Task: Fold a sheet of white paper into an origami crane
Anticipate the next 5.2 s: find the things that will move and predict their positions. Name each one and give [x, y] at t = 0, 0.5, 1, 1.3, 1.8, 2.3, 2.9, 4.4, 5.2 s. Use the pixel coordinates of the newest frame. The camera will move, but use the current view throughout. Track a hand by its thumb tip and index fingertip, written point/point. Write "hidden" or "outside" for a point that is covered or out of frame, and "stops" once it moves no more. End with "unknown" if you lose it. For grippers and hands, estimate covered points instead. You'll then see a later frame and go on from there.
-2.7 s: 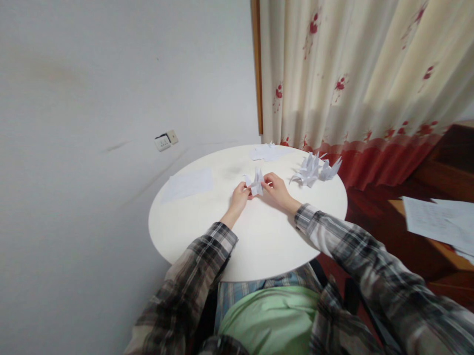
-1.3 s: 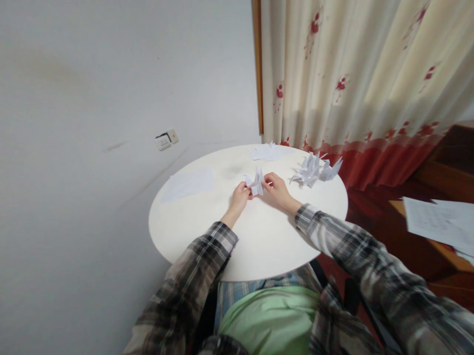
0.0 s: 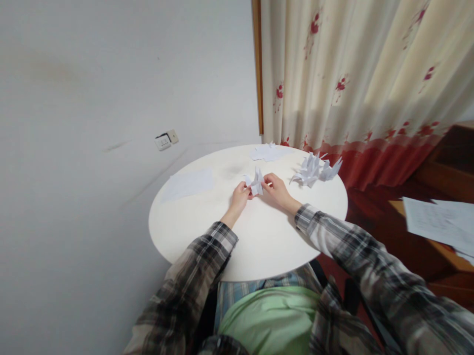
left hand: [252, 188]/[252, 188] [252, 188]/[252, 187] [252, 188]/[252, 187] [252, 187]/[252, 186] [250, 185]/[249, 185] [253, 183]/[252, 184] [254, 184]/[254, 187] [253, 186]/[254, 177] [252, 187]/[255, 184]

